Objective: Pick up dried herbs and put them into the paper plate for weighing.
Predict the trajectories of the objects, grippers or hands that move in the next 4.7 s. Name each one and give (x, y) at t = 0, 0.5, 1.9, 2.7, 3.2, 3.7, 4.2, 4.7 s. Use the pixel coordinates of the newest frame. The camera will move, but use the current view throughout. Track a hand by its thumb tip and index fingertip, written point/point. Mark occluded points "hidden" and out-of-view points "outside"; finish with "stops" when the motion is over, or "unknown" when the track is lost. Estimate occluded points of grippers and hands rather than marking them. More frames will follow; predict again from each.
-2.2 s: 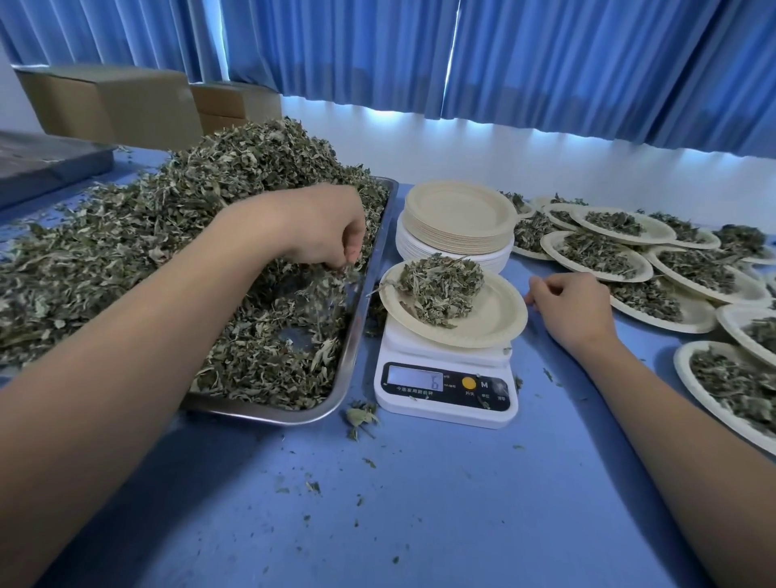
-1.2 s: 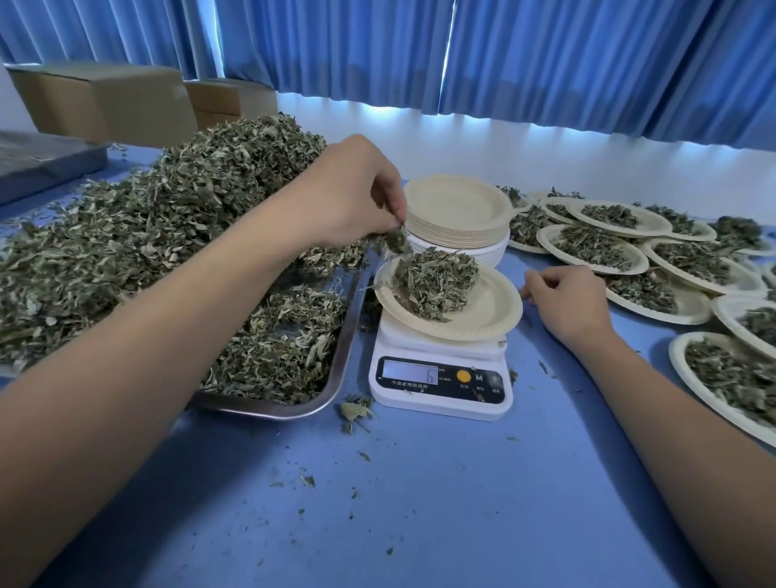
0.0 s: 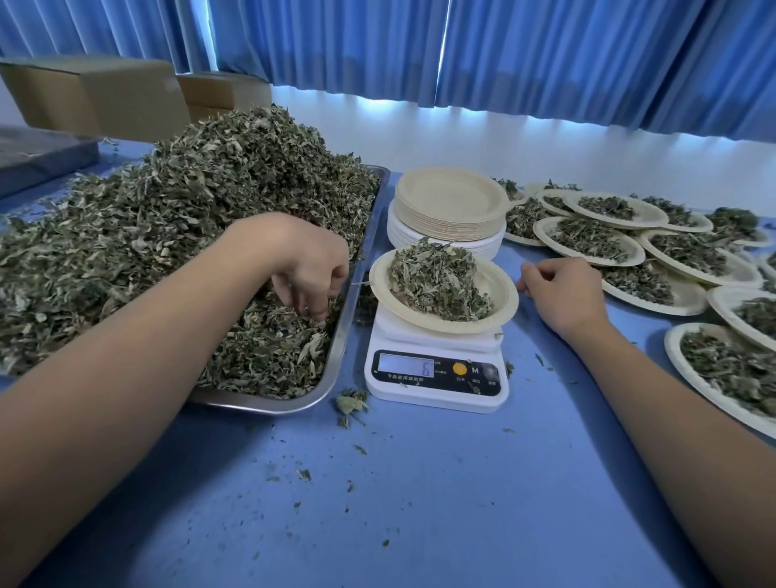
pinch of dried herbs: hidden (329, 309) (322, 241) (424, 239) (416, 255) hidden hidden hidden
left hand: (315, 320)/(318, 296) (328, 312)/(327, 296) (316, 243)/(331, 237) (426, 244)/(427, 232) (385, 256)/(416, 249) (314, 323)/(323, 300) (313, 328)/(314, 314) (314, 293)/(314, 282)

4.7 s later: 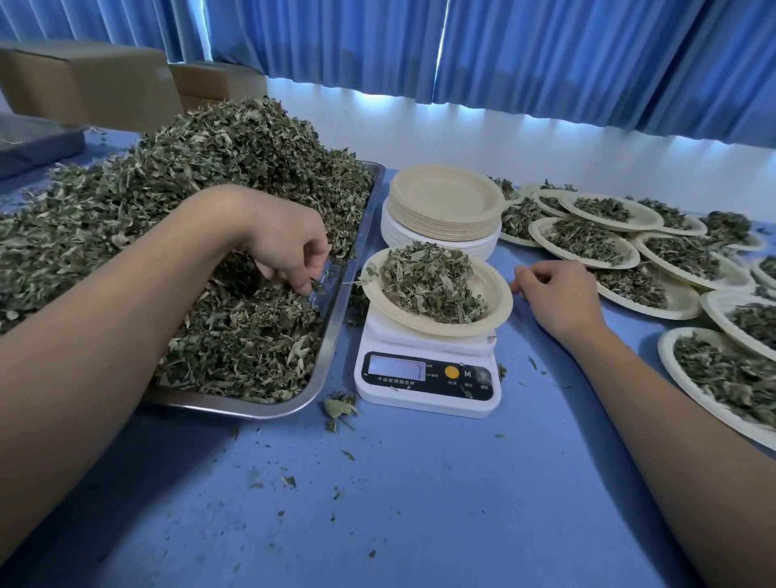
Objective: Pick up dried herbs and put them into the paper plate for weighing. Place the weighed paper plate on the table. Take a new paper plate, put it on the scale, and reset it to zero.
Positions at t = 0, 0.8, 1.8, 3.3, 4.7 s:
beige paper plate: (436, 291) (439, 286) outside outside outside
left hand: (304, 292)/(304, 281) (398, 268)/(366, 270) (753, 238)/(749, 238) (590, 190)/(609, 196) (437, 196)/(445, 192)
right hand: (520, 267)/(512, 293) (491, 283)/(492, 302) outside (612, 198)/(609, 205) (464, 188)/(467, 198)

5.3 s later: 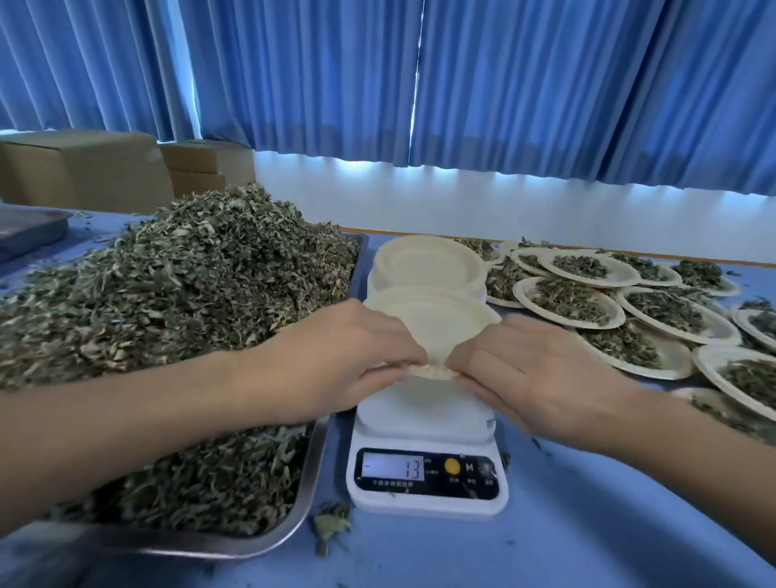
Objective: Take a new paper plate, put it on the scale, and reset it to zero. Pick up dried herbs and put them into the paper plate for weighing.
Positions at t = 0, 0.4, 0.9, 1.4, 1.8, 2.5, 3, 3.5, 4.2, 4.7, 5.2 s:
beige paper plate: (430, 327) (421, 372) stops
handful of dried herbs: hidden hidden hidden (276, 454) (293, 400) (348, 254) (440, 353) (423, 367) stops
pinch of dried herbs: hidden hidden hidden hidden hidden hidden hidden hidden (308, 365) (310, 333) (314, 308)
left hand: (407, 369)/(424, 360) (351, 357)/(360, 357) (332, 401)/(278, 436) (293, 491)/(299, 448) (308, 398)/(284, 412) (366, 250)/(344, 285) (473, 356)/(452, 348) (332, 313)/(335, 285) (300, 368)/(307, 355) (295, 331)/(312, 328) (298, 302)/(319, 301)
right hand: (463, 362)/(457, 354) (499, 352)/(480, 349) (516, 341)/(502, 356) (515, 340)/(507, 358) (507, 336)/(517, 361) (513, 336)/(507, 352) (511, 332)/(506, 344) (511, 333)/(504, 345) (512, 338)/(507, 355) stops

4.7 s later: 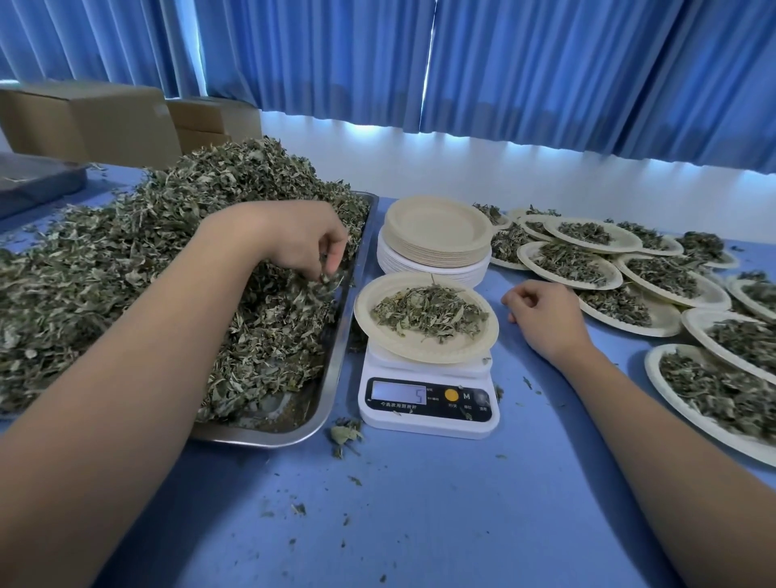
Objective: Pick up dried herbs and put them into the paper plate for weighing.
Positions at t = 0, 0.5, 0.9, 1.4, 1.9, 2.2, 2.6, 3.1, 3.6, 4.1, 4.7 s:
pinch of dried herbs: (325, 278) (330, 253) (335, 262) (438, 318) hidden hidden hidden hidden hidden hidden hidden
pinch of dried herbs: hidden hidden hidden hidden hidden hidden hidden (321, 325) (318, 302) (310, 289) (412, 285)
left hand: (311, 275)/(328, 273) (315, 248)/(335, 246) (322, 250)/(341, 251) (428, 310)/(434, 302) (324, 320)/(319, 294) (302, 334)/(298, 304) (316, 326)/(314, 298) (328, 331)/(312, 301) (314, 293)/(318, 287) (308, 284)/(313, 279) (420, 255)/(422, 258)

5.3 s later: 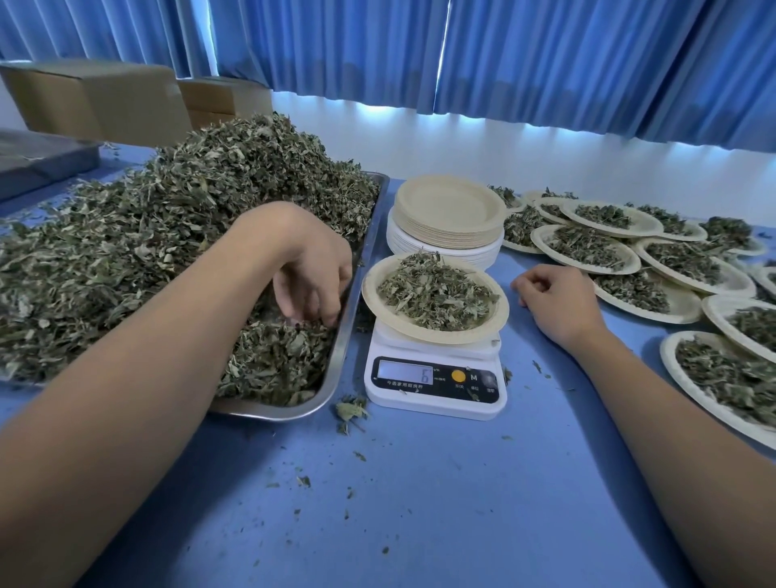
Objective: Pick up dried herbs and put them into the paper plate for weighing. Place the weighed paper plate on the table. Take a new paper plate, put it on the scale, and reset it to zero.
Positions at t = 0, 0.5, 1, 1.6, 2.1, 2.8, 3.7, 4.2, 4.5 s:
beige paper plate: (435, 298) (435, 298) (441, 302) (579, 268) (761, 257) (728, 264) (745, 264) stops
handful of dried herbs: (438, 297) (438, 297) (443, 300) (585, 265) (770, 253) (736, 265) (748, 259) stops
left hand: (323, 326)/(322, 309) (329, 305)/(330, 293) (400, 271)/(360, 279) (538, 244)/(526, 249) (707, 248)/(695, 253) (695, 242)/(705, 239) (428, 218)/(438, 213) (428, 225)/(440, 224) (427, 229)/(439, 228)
right hand: (524, 281)/(517, 298) (524, 281)/(516, 296) (489, 280)/(514, 306) (632, 269)/(639, 284) outside (727, 246)/(724, 252) (461, 224)/(463, 234) (467, 218)/(485, 234) (455, 219)/(472, 236)

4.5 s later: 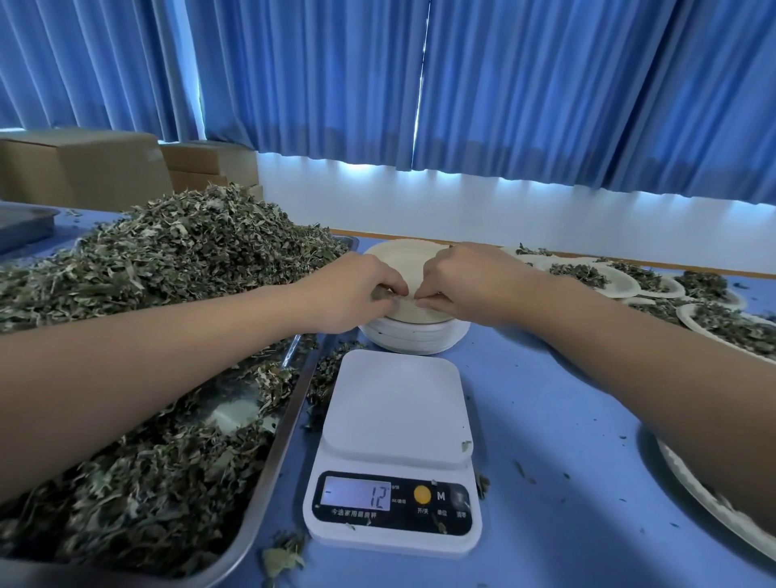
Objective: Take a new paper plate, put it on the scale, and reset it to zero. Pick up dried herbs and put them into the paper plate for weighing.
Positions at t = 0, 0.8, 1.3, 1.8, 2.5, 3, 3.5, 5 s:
beige paper plate: (410, 269) (407, 269) (411, 255) (407, 328) (408, 387) stops
clump of dried herbs: hidden hidden hidden hidden hidden hidden (294, 349) (271, 342)
left hand: (390, 302)/(404, 299) (391, 298)/(402, 297) (394, 262)/(408, 267) (376, 371)/(399, 360) (299, 301)/(315, 284) (321, 300)/(322, 271) (270, 344)/(310, 325) (266, 343)/(289, 310)
right hand: (419, 293)/(439, 308) (414, 298)/(437, 310) (431, 250)/(449, 261) (424, 373)/(423, 365) (512, 332)/(501, 344) (492, 334)/(485, 346) (492, 339)/(485, 350) (488, 341)/(480, 351)

